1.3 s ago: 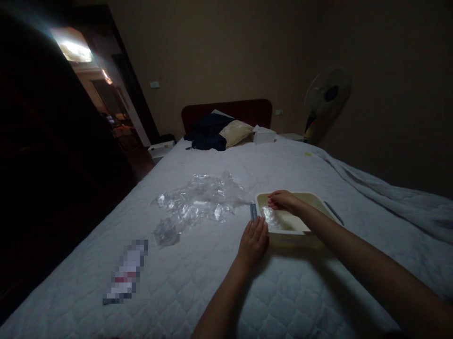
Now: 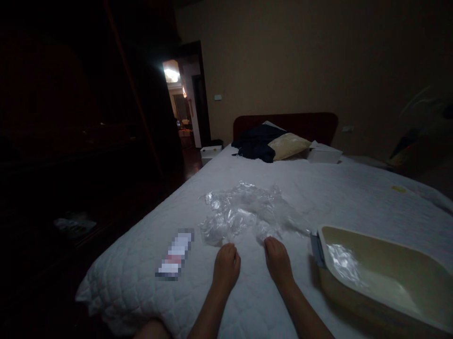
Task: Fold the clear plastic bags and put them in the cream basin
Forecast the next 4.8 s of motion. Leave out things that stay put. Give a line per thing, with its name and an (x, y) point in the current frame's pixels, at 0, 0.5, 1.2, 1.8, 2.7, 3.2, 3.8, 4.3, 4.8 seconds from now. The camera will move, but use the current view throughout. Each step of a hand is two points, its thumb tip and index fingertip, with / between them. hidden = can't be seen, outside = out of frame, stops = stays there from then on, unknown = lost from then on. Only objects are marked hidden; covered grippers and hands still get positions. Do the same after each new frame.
clear plastic bag: (266, 232) (271, 239) (271, 247) (265, 276) (248, 273) (257, 264) (254, 262) (240, 269) (250, 289)
left hand: (235, 253)/(239, 247) (236, 255)/(239, 250) (236, 254)/(238, 248) (242, 260)/(246, 259) (253, 268)/(252, 266) (241, 255)/(242, 259) (235, 253)/(234, 254) (225, 260)/(226, 256) (238, 266)/(238, 258)
right hand: (269, 248)/(263, 242) (273, 249)/(273, 249) (278, 252)/(278, 250) (275, 264)/(273, 263) (259, 272)/(257, 276) (287, 260)/(288, 265) (292, 256)/(286, 255) (291, 258)/(286, 255) (287, 260)/(275, 261)

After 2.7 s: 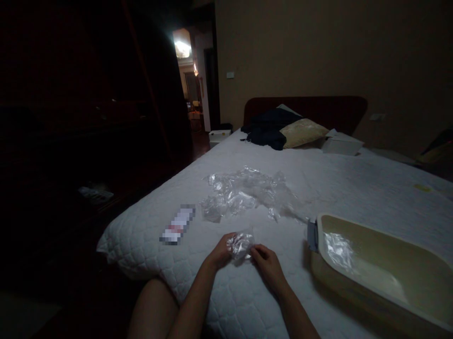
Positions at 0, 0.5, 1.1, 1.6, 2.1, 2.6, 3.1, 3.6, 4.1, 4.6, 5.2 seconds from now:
clear plastic bag: (241, 248) (250, 241) (248, 240) (234, 244) (241, 261) (248, 271) (252, 270) (250, 267) (249, 269) (255, 263) (251, 260)
left hand: (245, 244)/(245, 243) (236, 232)/(237, 236) (231, 230)/(230, 231) (220, 235)/(222, 231) (232, 241)/(233, 235) (235, 241)/(238, 236) (231, 236)/(243, 239) (236, 239)/(241, 235) (236, 240)/(242, 239) (237, 240)/(244, 238) (232, 240)/(238, 230)
right hand: (251, 248)/(249, 252) (280, 241)/(280, 246) (285, 239)/(280, 237) (284, 240)/(280, 237) (279, 241)/(267, 241) (265, 248)/(262, 246) (270, 254)/(270, 232) (282, 239)/(265, 236) (260, 247)/(256, 243) (272, 241)/(273, 234) (271, 243)/(267, 237)

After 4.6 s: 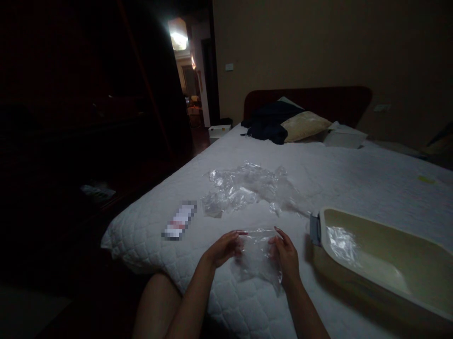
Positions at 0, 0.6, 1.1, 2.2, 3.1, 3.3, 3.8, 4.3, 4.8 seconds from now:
clear plastic bag: (258, 257) (253, 255) (257, 254) (256, 270) (255, 275) (255, 275) (253, 276) (260, 266) (259, 267)
left hand: (238, 235)/(246, 234) (234, 236)/(239, 226) (241, 238)/(246, 228) (235, 235)/(232, 225) (240, 235)/(243, 235) (240, 237)/(243, 239) (228, 235)/(229, 232) (207, 232)/(207, 229) (209, 232)/(211, 229)
right hand: (274, 236)/(275, 229) (273, 238)/(269, 232) (276, 244)/(271, 229) (275, 242)/(278, 229) (262, 221)/(261, 219) (255, 217)/(256, 216) (263, 226)/(262, 223) (213, 267)/(214, 259) (219, 250)/(216, 252)

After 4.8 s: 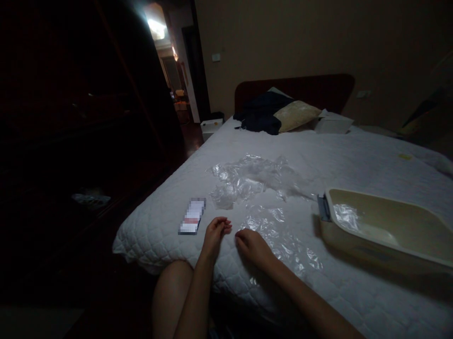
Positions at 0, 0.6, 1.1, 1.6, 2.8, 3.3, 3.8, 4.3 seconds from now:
left hand: (226, 223)/(226, 220) (241, 234)/(246, 224) (242, 229)/(246, 228) (245, 228)/(247, 224) (246, 228)/(247, 225) (246, 229)/(247, 224) (245, 229)/(246, 229) (248, 227)/(249, 231)
right hand: (239, 238)/(236, 240) (252, 222)/(252, 223) (257, 220)/(257, 222) (260, 224)/(259, 224) (259, 220)/(259, 222) (258, 218)/(260, 220) (267, 221)/(266, 222) (312, 232)/(309, 233)

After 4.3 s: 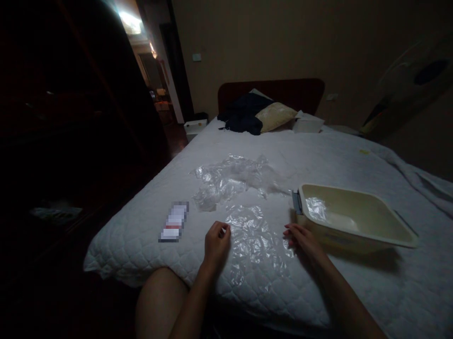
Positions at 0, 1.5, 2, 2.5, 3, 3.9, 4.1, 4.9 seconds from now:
left hand: (229, 228)/(231, 231) (261, 233)/(263, 231) (257, 233)/(257, 227) (255, 232)/(255, 234) (224, 216)/(225, 220) (230, 217)/(228, 218) (230, 218)/(228, 217) (229, 221)/(229, 219)
right hand: (287, 226)/(286, 227) (306, 234)/(300, 235) (284, 231)/(279, 232) (286, 234)/(281, 235) (284, 225)/(279, 225) (261, 217)/(259, 216) (262, 218)/(260, 216) (264, 219)/(262, 218)

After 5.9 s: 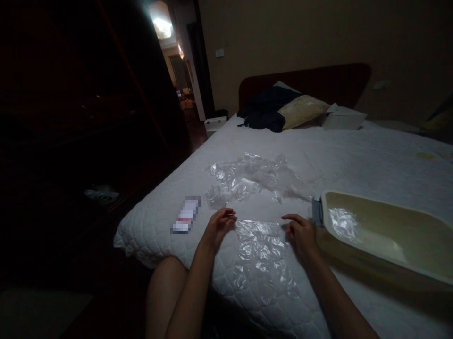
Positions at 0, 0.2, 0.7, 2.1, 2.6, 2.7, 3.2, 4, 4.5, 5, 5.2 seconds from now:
clear plastic bag: (261, 255) (258, 258) (261, 259) (259, 254) (261, 260) (262, 263) stops
left hand: (224, 210)/(230, 211) (226, 204)/(239, 212) (228, 211)/(237, 219) (238, 222)/(238, 215) (238, 231)/(242, 221) (238, 234)/(243, 228) (239, 248)/(244, 246) (240, 253)/(247, 248) (238, 253)/(249, 246) (232, 253)/(243, 245) (230, 253)/(240, 246)
right hand: (287, 222)/(283, 217) (267, 215)/(264, 213) (282, 222)/(280, 222) (277, 224)/(276, 217) (284, 232)/(282, 232) (287, 238)/(283, 237) (290, 264)/(284, 262) (253, 232)/(250, 229) (293, 236)/(290, 235) stops

